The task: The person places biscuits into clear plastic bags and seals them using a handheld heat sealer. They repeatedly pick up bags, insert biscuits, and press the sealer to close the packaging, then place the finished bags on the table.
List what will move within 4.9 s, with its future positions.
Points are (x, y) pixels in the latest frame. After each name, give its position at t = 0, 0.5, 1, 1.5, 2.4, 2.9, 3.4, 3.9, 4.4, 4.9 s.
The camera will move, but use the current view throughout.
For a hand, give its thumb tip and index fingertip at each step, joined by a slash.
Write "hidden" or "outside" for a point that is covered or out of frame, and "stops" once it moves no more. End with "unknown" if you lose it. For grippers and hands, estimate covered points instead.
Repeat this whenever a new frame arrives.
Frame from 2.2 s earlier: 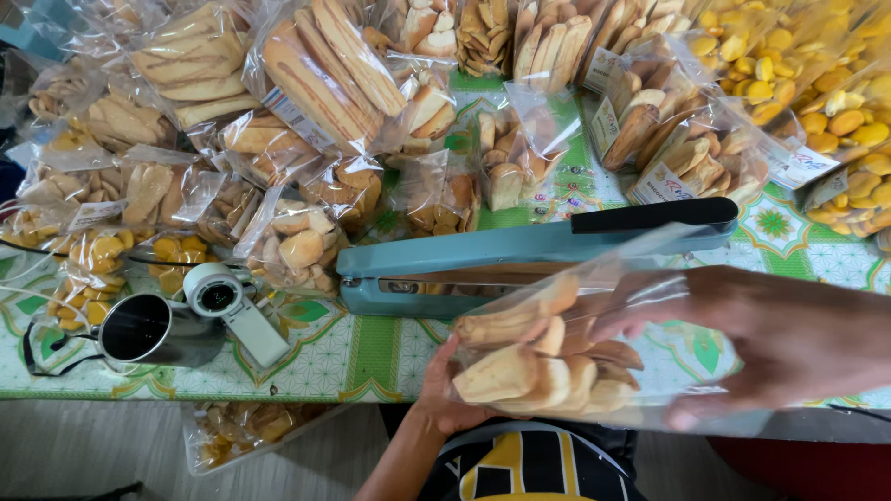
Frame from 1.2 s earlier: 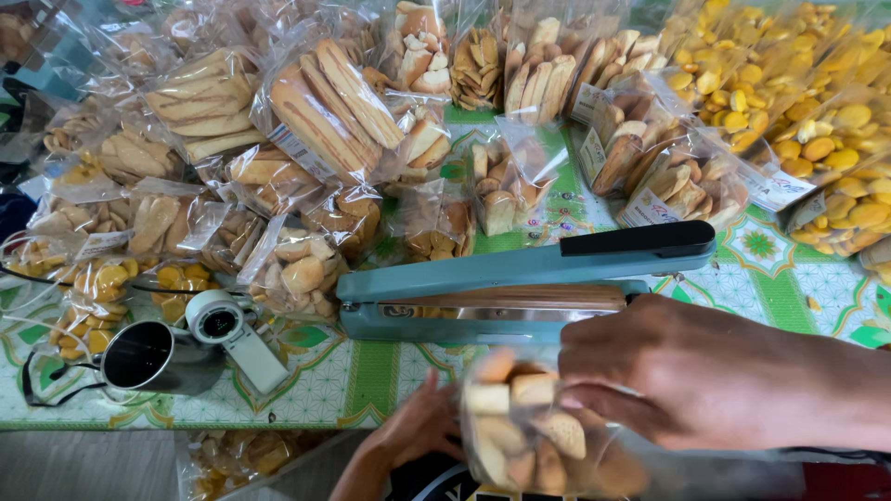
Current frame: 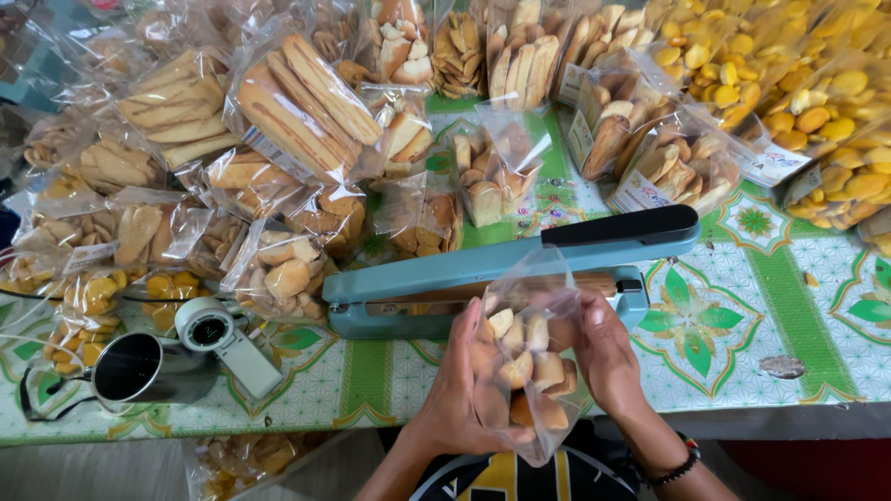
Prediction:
clear bag of biscocho biscuits: (523, 369) (534, 367) (531, 375) (528, 373) (527, 385) (524, 367) (522, 369) (516, 370) (515, 377) (536, 420)
left hand: (528, 435)/(470, 302) (506, 402)/(495, 373) (510, 374)/(504, 360) (497, 365)/(506, 349) (494, 376)/(497, 376) (501, 357)/(505, 350) (506, 361)/(506, 349) (495, 352)/(446, 340) (499, 371)/(467, 351) (453, 375)/(524, 352)
right hand: (594, 310)/(555, 293) (574, 304)/(566, 302) (566, 380)/(550, 357) (564, 390)/(548, 358) (556, 390)/(554, 369) (548, 342)/(543, 341) (535, 352)/(564, 336) (529, 353)/(565, 318) (531, 390)/(520, 369) (548, 337)/(544, 331)

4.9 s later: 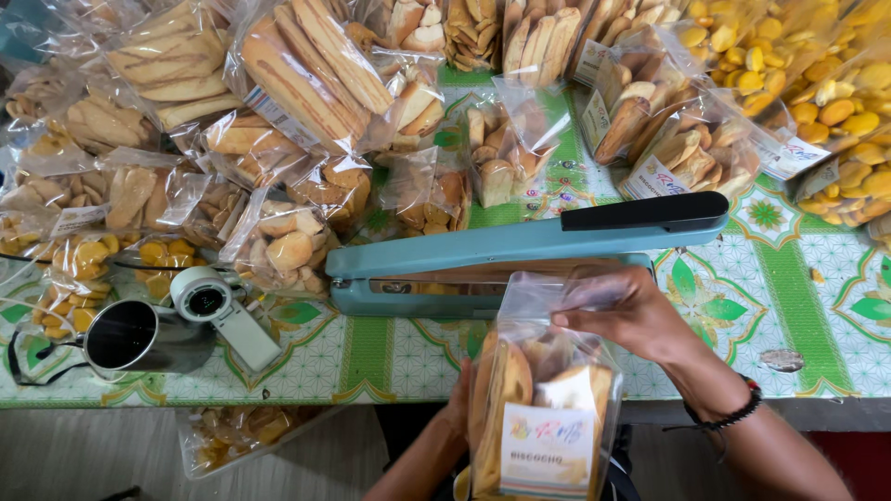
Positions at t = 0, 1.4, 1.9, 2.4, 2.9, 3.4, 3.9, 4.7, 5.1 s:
clear bag of biscocho biscuits: (543, 406) (550, 356) (546, 351) stops
blue heat sealer with black handle: (517, 256) (517, 256) (511, 264) (500, 268) stops
left hand: (460, 358)/(530, 337) (468, 333)/(542, 333) (465, 326)/(538, 323) unknown
right hand: (561, 323)/(557, 317) (712, 105)/(702, 106) (527, 240)/(528, 229) (520, 240)/(526, 243) (517, 240)/(520, 237) (529, 187)/(543, 206) (522, 223)/(535, 227) stops

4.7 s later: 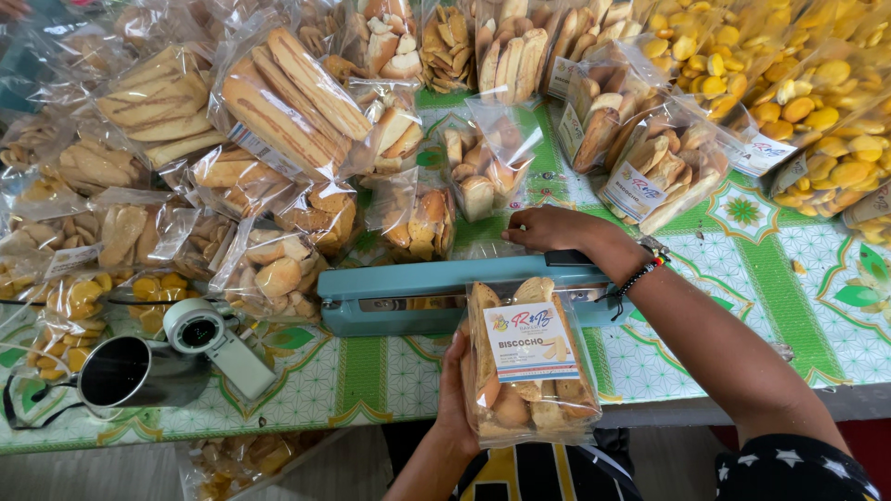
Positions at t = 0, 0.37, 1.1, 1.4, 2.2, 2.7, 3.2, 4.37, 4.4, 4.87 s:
clear bag of biscocho biscuits: (529, 359) (531, 359) (531, 359) (532, 388) (522, 364) (506, 368) (522, 378) (521, 389) (521, 390) (592, 335)
left hand: (455, 335)/(516, 328) (456, 333)/(516, 328) (455, 332)/(512, 324) (464, 363)/(524, 345) (511, 376)/(504, 354) (475, 368)/(471, 365) (541, 388)/(466, 302) (536, 399)/(465, 303) (536, 400)/(466, 304) (425, 386)/(404, 309)
right hand: (503, 235)/(514, 236) (504, 233)/(513, 235) (508, 220)/(509, 216) (521, 182)/(513, 172) (530, 368)/(524, 354) (568, 361)/(562, 344) (518, 359)/(510, 323) (533, 372)/(546, 359) (534, 370)/(546, 357) (696, 183)/(690, 190)

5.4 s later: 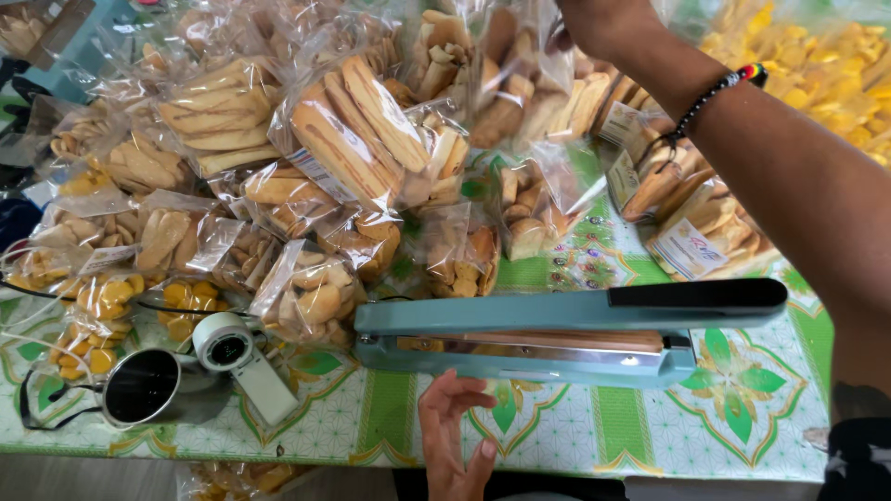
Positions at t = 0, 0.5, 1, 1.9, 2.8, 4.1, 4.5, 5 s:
clear bag of biscocho biscuits: (512, 84) (524, 122) stops
clear bag of biscocho biscuits: (636, 100) (652, 95) (622, 177) (538, 413) (559, 432) (564, 441) (569, 454) (581, 444)
left hand: (492, 435)/(453, 372) (493, 420)/(457, 357) (485, 399)/(462, 341) (553, 480)/(451, 350) (539, 441)/(533, 411) (523, 421)/(532, 418) (555, 480)/(570, 471) (550, 431)/(560, 414)
right hand: (555, 19)/(560, 15) (686, 48)/(709, 33) unknown

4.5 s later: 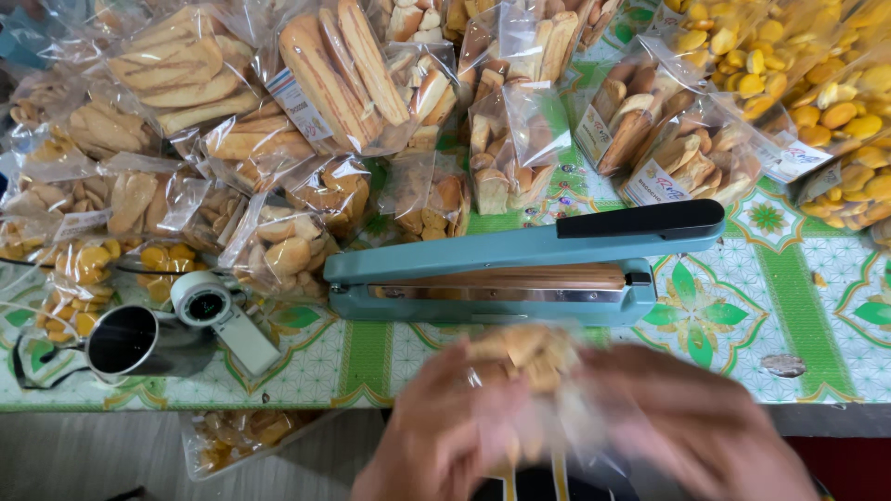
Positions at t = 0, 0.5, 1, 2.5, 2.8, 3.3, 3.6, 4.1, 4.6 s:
clear bag of biscocho biscuits: (526, 383) (539, 373) (533, 355) (537, 364) (536, 371) (548, 417) (550, 385) (554, 364) (552, 373)
left hand: (507, 403)/(523, 396) (507, 361)/(520, 346) (501, 328)/(509, 323) (525, 348)/(483, 313) (520, 348)/(480, 321) (462, 364)/(552, 359) (487, 350)/(545, 355) (485, 334)/(533, 341) (487, 341)/(532, 348)
right hand: (607, 420)/(591, 392) (582, 386)/(583, 369) (564, 343)/(565, 331) (542, 342)/(574, 297) (542, 368)/(538, 347) (554, 324)/(550, 317) (547, 297)/(543, 286) (548, 282)/(530, 274) (704, 115)/(680, 117)

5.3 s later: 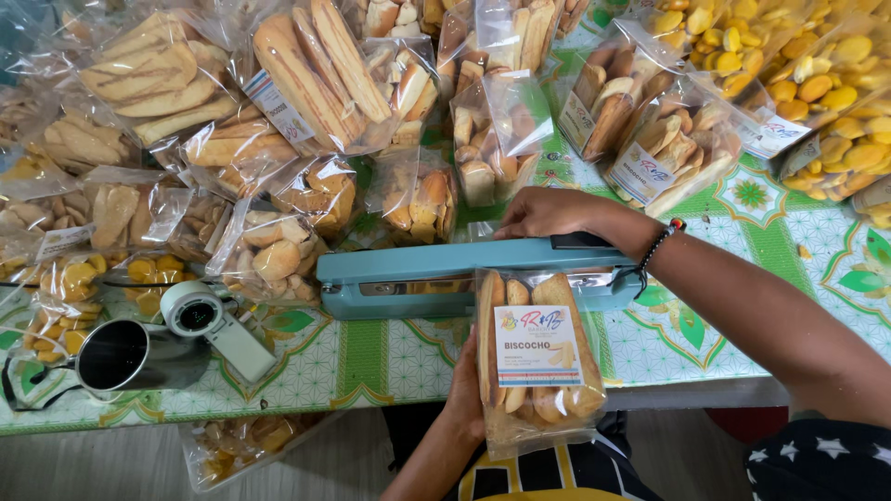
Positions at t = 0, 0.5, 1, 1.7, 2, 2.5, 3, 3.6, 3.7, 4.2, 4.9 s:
clear bag of biscocho biscuits: (537, 351) (540, 347) (540, 349) (540, 349) (540, 349) (538, 350) (537, 347) (539, 352) (541, 383) (531, 376) (527, 347)
left hand: (473, 327)/(523, 326) (471, 320)/(528, 317) (473, 321)/(521, 310) (472, 323)/(528, 318) (475, 324)/(528, 321) (473, 323)/(526, 319) (473, 322)/(526, 317) (476, 329)/(531, 329) (477, 337)/(530, 332) (492, 374)/(506, 305) (500, 344)/(494, 340)
right hand: (499, 238)/(511, 245) (498, 232)/(507, 240) (494, 230)/(506, 228) (497, 230)/(508, 224) (497, 230)/(508, 224) (496, 232)/(507, 223) (497, 228)/(506, 219) (506, 181)/(509, 175) (521, 182)/(513, 164) (563, 331)/(552, 317) (571, 344)/(559, 326)

